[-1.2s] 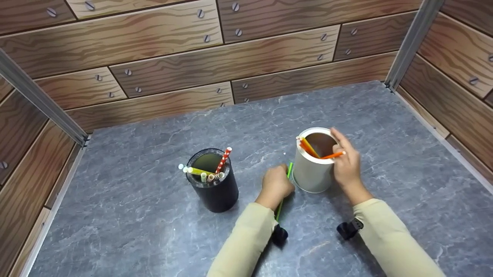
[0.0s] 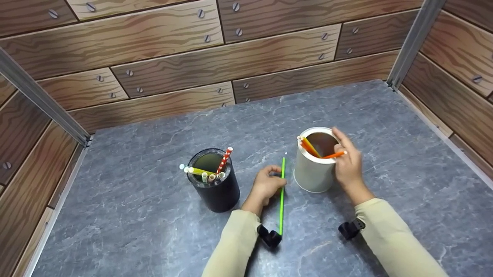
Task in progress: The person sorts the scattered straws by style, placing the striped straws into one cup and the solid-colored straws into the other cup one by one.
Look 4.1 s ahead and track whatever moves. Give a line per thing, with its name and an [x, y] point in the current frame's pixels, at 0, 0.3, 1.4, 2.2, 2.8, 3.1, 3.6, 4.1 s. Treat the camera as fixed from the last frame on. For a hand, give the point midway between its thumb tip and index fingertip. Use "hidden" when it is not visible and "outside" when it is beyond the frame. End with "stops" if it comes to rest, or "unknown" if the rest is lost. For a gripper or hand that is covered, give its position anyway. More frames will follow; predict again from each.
solid green straw: [282, 195] [281, 194] [278, 183] [279, 167] [277, 158] [275, 156] [280, 157] [289, 155]
left hand: [291, 181] [286, 180] [278, 173] [280, 163] [277, 157] [276, 158] [282, 160] [290, 159]

